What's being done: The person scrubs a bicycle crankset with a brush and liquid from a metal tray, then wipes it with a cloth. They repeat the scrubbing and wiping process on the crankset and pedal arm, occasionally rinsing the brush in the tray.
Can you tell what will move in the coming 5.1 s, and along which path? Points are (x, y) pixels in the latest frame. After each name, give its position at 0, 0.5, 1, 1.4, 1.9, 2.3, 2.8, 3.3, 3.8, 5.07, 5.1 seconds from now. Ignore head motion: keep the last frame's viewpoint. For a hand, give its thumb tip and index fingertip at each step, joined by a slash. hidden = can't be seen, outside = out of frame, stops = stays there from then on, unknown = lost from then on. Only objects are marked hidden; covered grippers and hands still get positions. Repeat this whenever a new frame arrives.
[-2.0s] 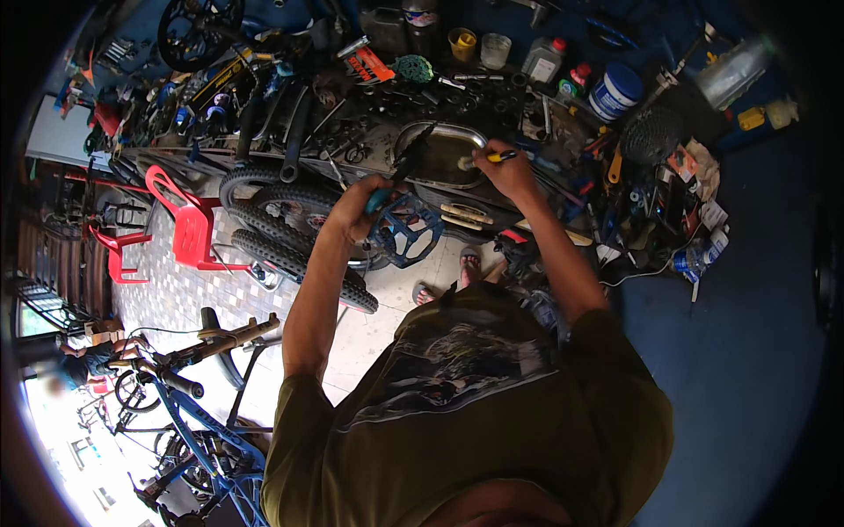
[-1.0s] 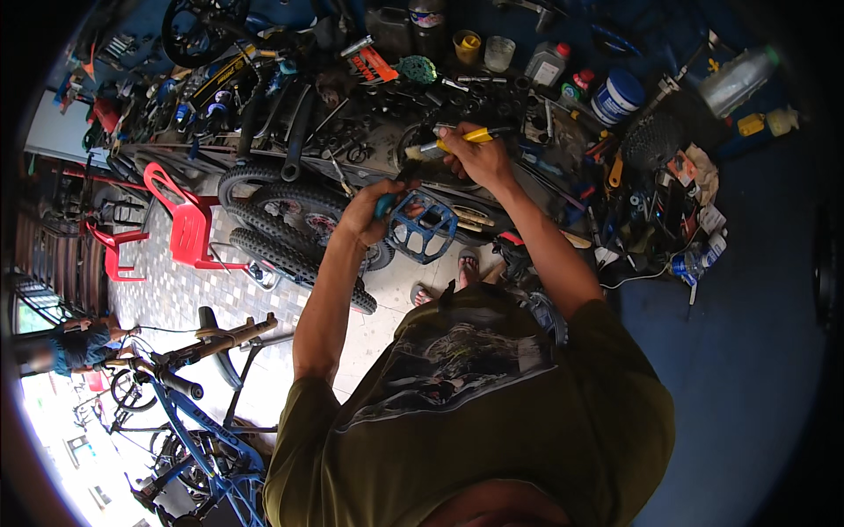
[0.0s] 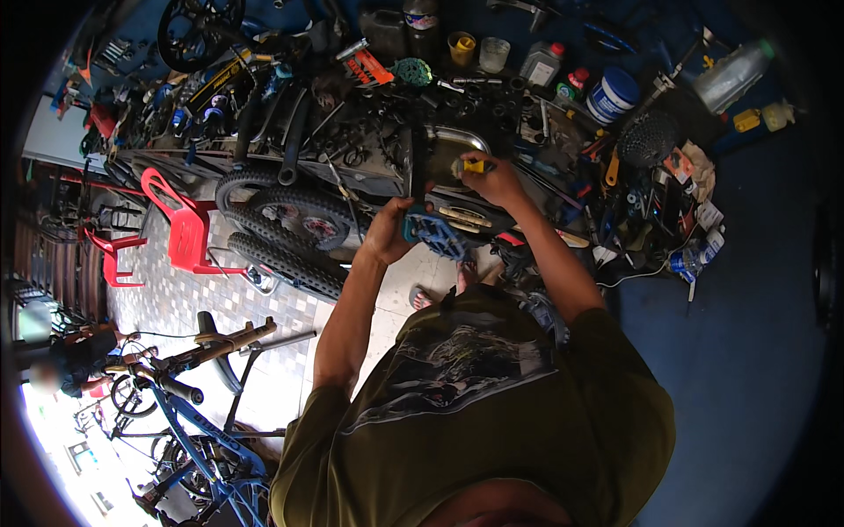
black crankset with blue pedal: (417, 178) (407, 184) (411, 178) (414, 177) (410, 175) (398, 176) (406, 176) (404, 177) stops
yellow-handled paintbrush: (471, 166) (478, 140) (451, 144) (446, 147) (468, 138) (475, 174) (443, 154) (458, 134) (474, 169) (486, 153) (483, 150)
left hand: (408, 197)/(432, 186) (393, 190)/(421, 205) (405, 184)/(404, 203) (414, 185)/(404, 200) (405, 184)/(412, 195) (387, 177)/(410, 199) (403, 181)/(404, 195) (408, 186)/(402, 195) (376, 177)/(402, 194) (385, 175)/(405, 197) (386, 174)/(405, 197)
right hand: (460, 172)/(464, 158) (463, 131)/(466, 143) (436, 144)/(441, 139) (433, 149)/(440, 142) (478, 126)/(465, 130) (463, 176)/(468, 165) (430, 158)/(435, 150) (458, 120)/(450, 132) (457, 170)/(467, 166) (470, 146)/(472, 152) (473, 140)/(471, 150)

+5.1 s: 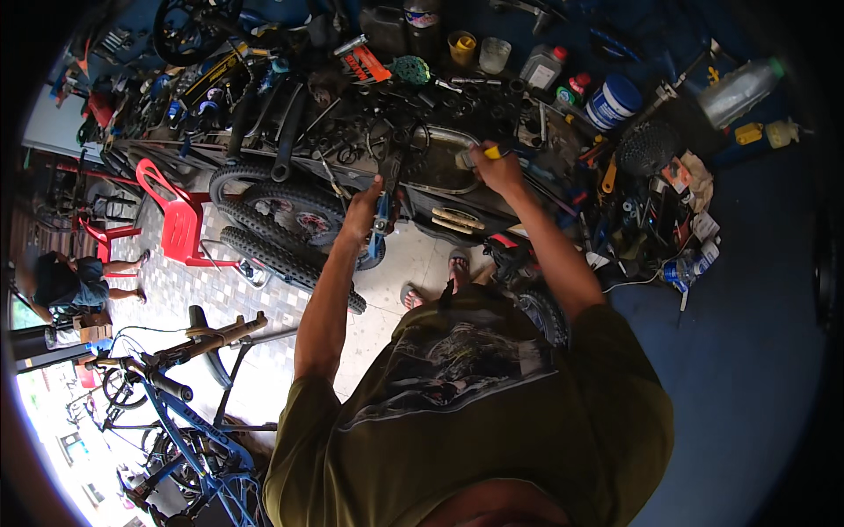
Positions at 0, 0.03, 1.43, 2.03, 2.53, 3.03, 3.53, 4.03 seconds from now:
yellow-handled paintbrush: (481, 155) (479, 153) (458, 167) (457, 170) (475, 163) (456, 153) (446, 165) (465, 160)
left hand: (378, 175)/(398, 198) (379, 175)/(398, 198) (381, 180)/(394, 202) (382, 177)/(395, 201) (379, 177)/(399, 206) (394, 175)/(393, 202) (395, 175)/(391, 199) (381, 176)/(390, 197)
right hand: (466, 148)/(468, 155) (469, 143)/(467, 152) (441, 176)/(442, 164) (442, 175)/(442, 163) (464, 160)/(468, 158) (440, 143)/(444, 151) (432, 168)/(436, 157) (453, 162)/(454, 156)

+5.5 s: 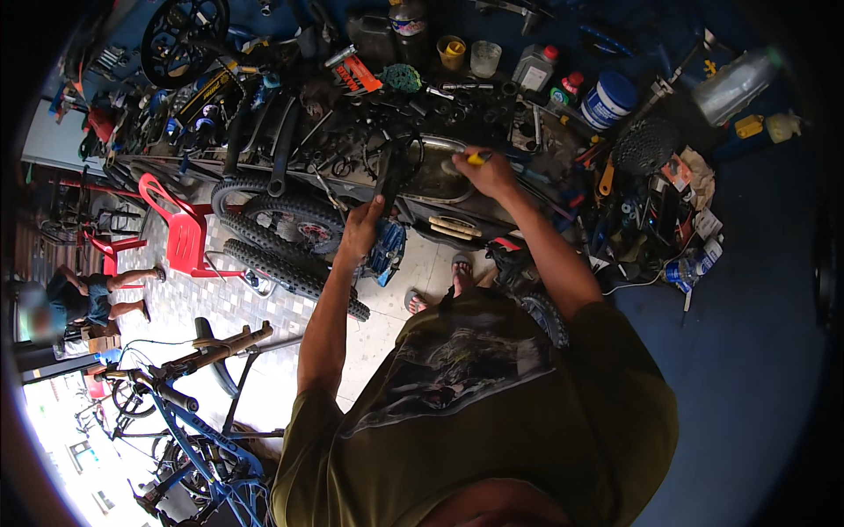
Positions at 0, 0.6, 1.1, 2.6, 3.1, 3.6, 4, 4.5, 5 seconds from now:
black crankset with blue pedal: (388, 184) (398, 191) (386, 190) (403, 190) (400, 185) (379, 185) (401, 190) (407, 195) (409, 192)
yellow-handled paintbrush: (472, 159) (444, 145) (464, 177) (449, 136) (460, 140) (483, 160) (479, 136) (415, 140) (418, 137)
left hand: (379, 195)/(390, 211) (388, 205)/(390, 222) (375, 200)/(387, 224) (390, 204)/(392, 222) (387, 199)/(390, 216) (365, 191)/(387, 212) (388, 199)/(394, 221) (399, 200)/(397, 221) (401, 193)/(398, 213)
right hand: (453, 157)/(462, 158) (433, 143)/(441, 144) (453, 180)/(455, 169) (433, 129)/(440, 136) (446, 124)/(448, 138) (464, 155)/(465, 152) (457, 135)/(471, 143) (399, 136)/(414, 144) (400, 135)/(412, 143)

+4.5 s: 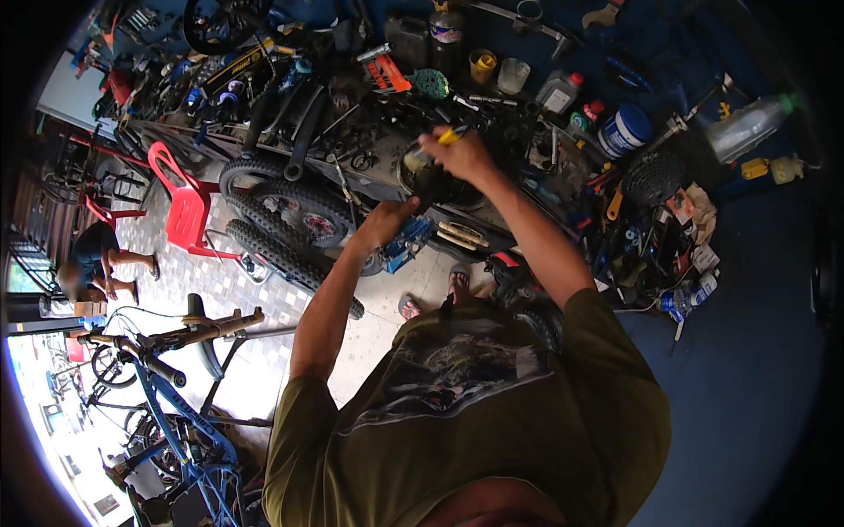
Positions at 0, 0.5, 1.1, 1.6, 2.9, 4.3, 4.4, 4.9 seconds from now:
black crankset with blue pedal: (422, 196) (424, 194) (426, 193) (418, 186) (410, 176) (401, 167) (401, 173) (392, 172)
yellow-handled paintbrush: (438, 144) (441, 142) (431, 159) (468, 131) (450, 190) (445, 188) (446, 194) (473, 172)
left hand: (415, 200)/(408, 222) (417, 194)/(410, 213) (419, 195)/(406, 213) (410, 185)/(421, 214) (393, 178)/(420, 185) (384, 178)/(412, 188) (387, 181)/(412, 192) (379, 181)/(400, 193)
right hand: (424, 138)/(436, 148) (425, 136)/(434, 146) (417, 168)/(428, 160) (451, 128)/(467, 136) (435, 191)/(432, 173) (431, 190)/(425, 172) (432, 193)/(425, 175) (460, 174)/(458, 164)

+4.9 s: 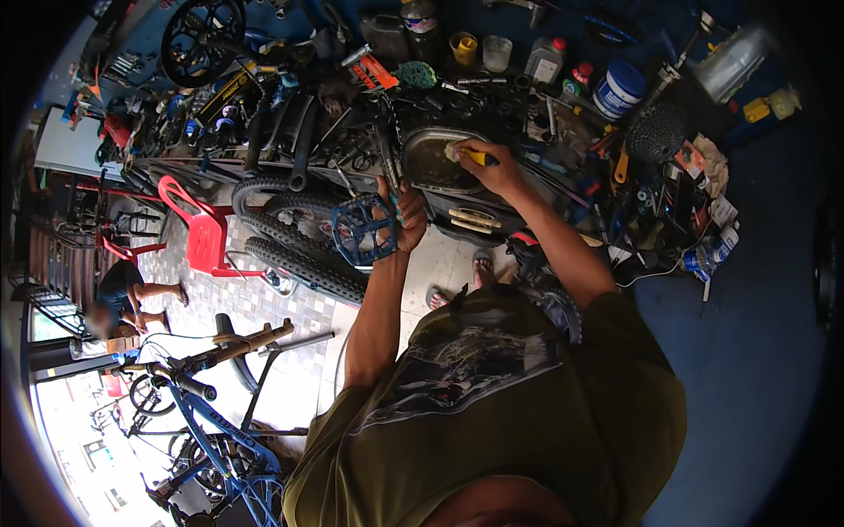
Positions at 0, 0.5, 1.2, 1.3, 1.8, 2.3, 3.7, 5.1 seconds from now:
black crankset with blue pedal: (389, 169) (409, 159) (422, 170) (418, 165) (406, 175) (411, 173) (416, 189) (344, 263)
yellow-handled paintbrush: (470, 155) (473, 151) (474, 153) (472, 159) (480, 173) (479, 145) (447, 131) (467, 170)
left hand: (378, 179)/(399, 188) (390, 178)/(428, 188) (403, 177)/(431, 201) (405, 173)/(430, 202) (395, 181)/(408, 211) (408, 181)/(411, 200) (415, 198)/(409, 208) (344, 285)/(364, 292)
right hand: (457, 160)/(453, 150) (466, 138)/(462, 150) (461, 146)/(465, 156) (458, 151)/(463, 161) (470, 178)/(474, 167) (461, 138)/(461, 148) (435, 122)/(442, 134) (434, 198)/(423, 184)

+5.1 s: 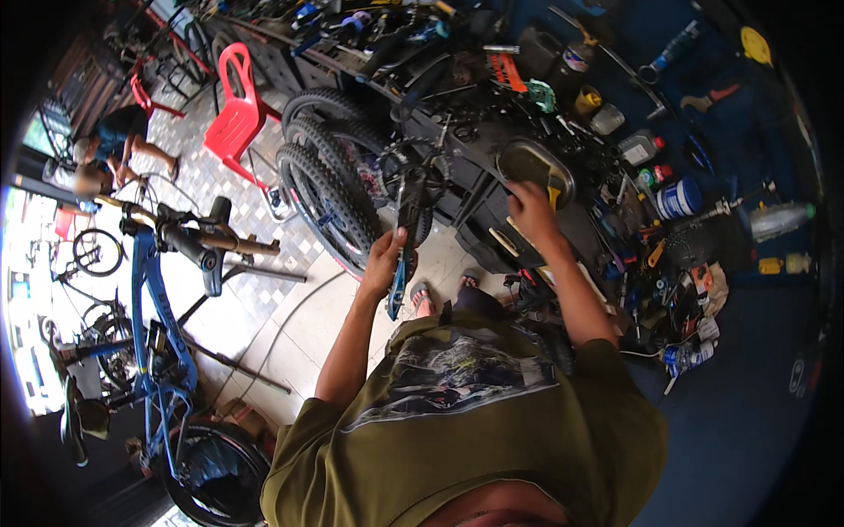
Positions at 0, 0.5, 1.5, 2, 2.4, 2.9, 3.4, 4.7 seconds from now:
black crankset with blue pedal: (410, 208) (316, 337) (298, 386) (281, 402) (279, 403) (284, 397) (281, 397) (271, 409)
metal air blow gun on hose: (443, 133) (446, 148) (356, 236) (271, 405) (263, 403) (255, 407) (252, 397) (268, 404)
left hand: (400, 228)/(411, 245) (325, 346)/(337, 355) (304, 390)/(319, 388) (288, 407)/(299, 403) (282, 405)/(296, 404) (288, 399)/(303, 406) (287, 403)/(301, 408) (276, 414)/(291, 413)
right hand: (511, 199)/(507, 183) (426, 165)/(440, 160) (364, 250)/(370, 238) (283, 399)/(288, 387) (268, 395)/(273, 383) (260, 401)/(264, 387) (263, 397)/(264, 384) (273, 393)/(279, 384)

